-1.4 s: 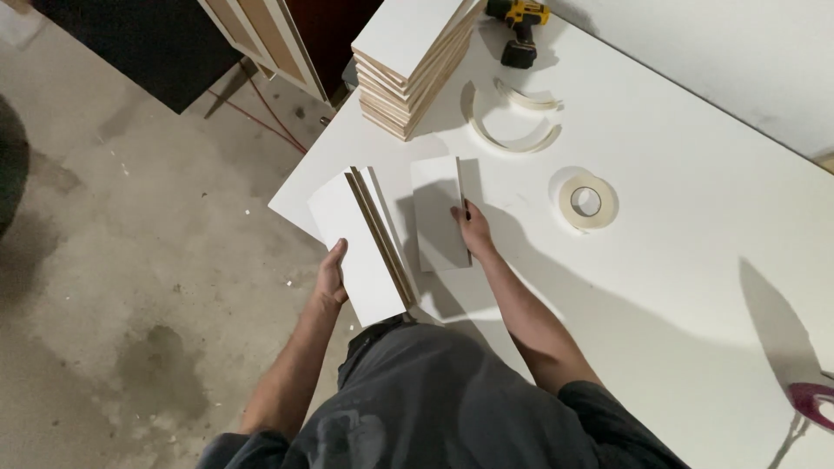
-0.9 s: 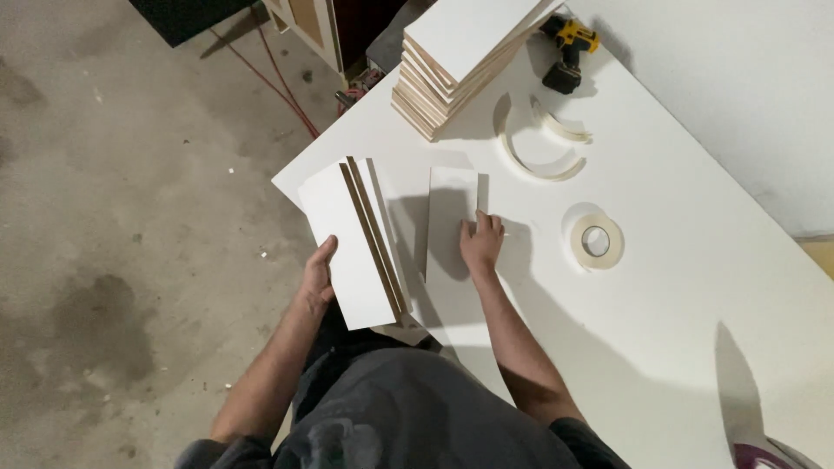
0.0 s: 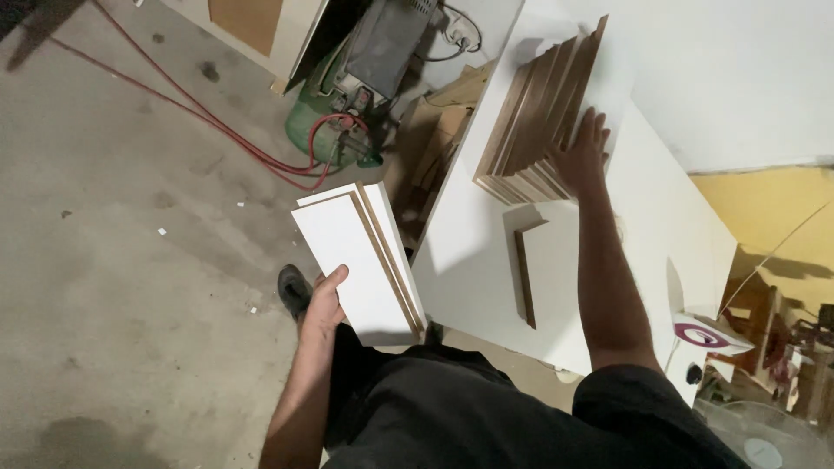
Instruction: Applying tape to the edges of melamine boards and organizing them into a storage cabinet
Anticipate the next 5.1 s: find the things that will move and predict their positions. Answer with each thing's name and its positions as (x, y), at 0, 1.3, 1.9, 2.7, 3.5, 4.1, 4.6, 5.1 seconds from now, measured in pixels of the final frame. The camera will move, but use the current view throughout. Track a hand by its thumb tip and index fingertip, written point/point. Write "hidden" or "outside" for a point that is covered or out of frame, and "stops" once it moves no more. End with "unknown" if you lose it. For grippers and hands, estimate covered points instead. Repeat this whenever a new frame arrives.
white melamine board: (395, 248) (544, 301) (486, 286) (545, 317) (466, 280) (441, 274) (441, 274) hidden
small stack of white melamine boards: (354, 268) (548, 337) (428, 400) (601, 379) (569, 295) (550, 300) (583, 348) hidden
left hand: (347, 266)/(348, 263) (496, 324)/(475, 293) (402, 394)/(363, 381) (587, 354)/(538, 328) (488, 316)/(478, 285) (522, 306)/(498, 284) (539, 389)/(510, 373) outside
right hand: (544, 148)/(593, 109) (570, 329)/(538, 312) (501, 278)/(487, 274) (578, 368)/(567, 333) (560, 283)/(553, 268) (535, 299)/(529, 286) (557, 402)/(536, 395) outside

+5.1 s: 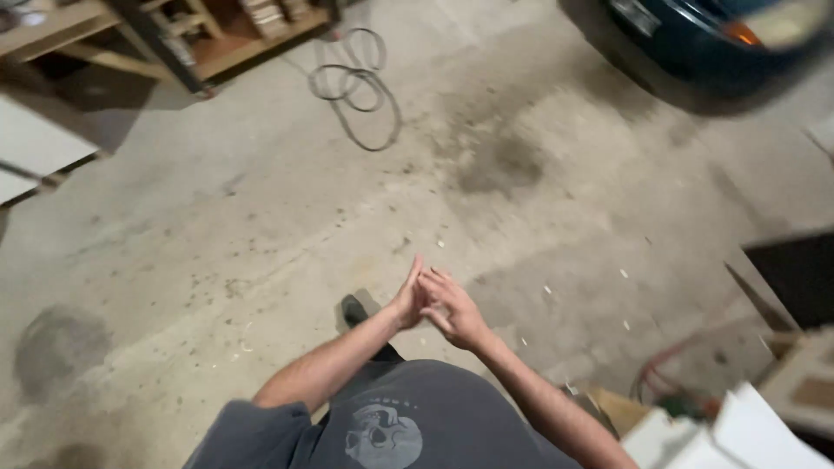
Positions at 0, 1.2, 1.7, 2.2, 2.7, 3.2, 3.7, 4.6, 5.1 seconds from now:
pair of white melamine boards: hidden outside outside outside outside outside (294, 4) (253, 148) (303, 313)
left hand: (420, 258)/(450, 272) outside outside outside outside outside outside (299, 166)/(325, 177) (351, 318)/(371, 323)
right hand: (423, 314)/(424, 278) (300, 70)/(306, 81) (293, 8)/(296, 20) (299, 7)/(300, 9) (303, 14)/(308, 17) outside (300, 35)/(311, 48) (209, 153)/(244, 168) (261, 311)/(296, 330)

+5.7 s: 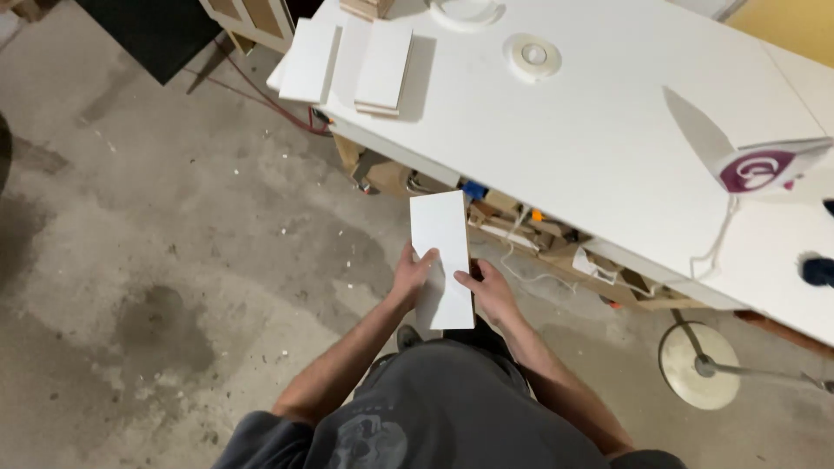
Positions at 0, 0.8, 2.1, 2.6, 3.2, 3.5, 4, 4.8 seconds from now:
pair of white melamine boards: (442, 259) (396, 44) (396, 24) (406, 20) (411, 29) (410, 30) (411, 33) (417, 49)
left hand: (438, 246)/(416, 236) (384, 67)/(367, 60) (401, 56)/(381, 64) (412, 32)/(388, 43) (414, 39)/(391, 52) (416, 26)/(393, 45) (412, 35)/(389, 40) outside
right hand: (448, 267)/(469, 258) (402, 79)/(407, 87) (397, 26)/(418, 45) (409, 39)/(426, 52) (413, 39)/(432, 54) (416, 46)/(434, 59) (414, 42)/(433, 56) (420, 50)/(434, 62)

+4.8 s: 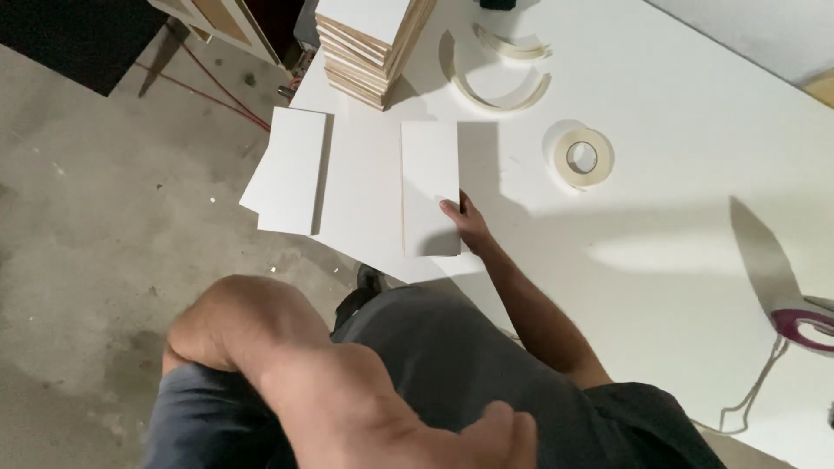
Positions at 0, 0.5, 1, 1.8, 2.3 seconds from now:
left hand: outside/(458, 460) (496, 352)/(517, 341) (339, 317)/(338, 313) outside outside
right hand: (436, 199)/(452, 188) (445, 203)/(447, 191) (427, 180)/(430, 155) outside outside

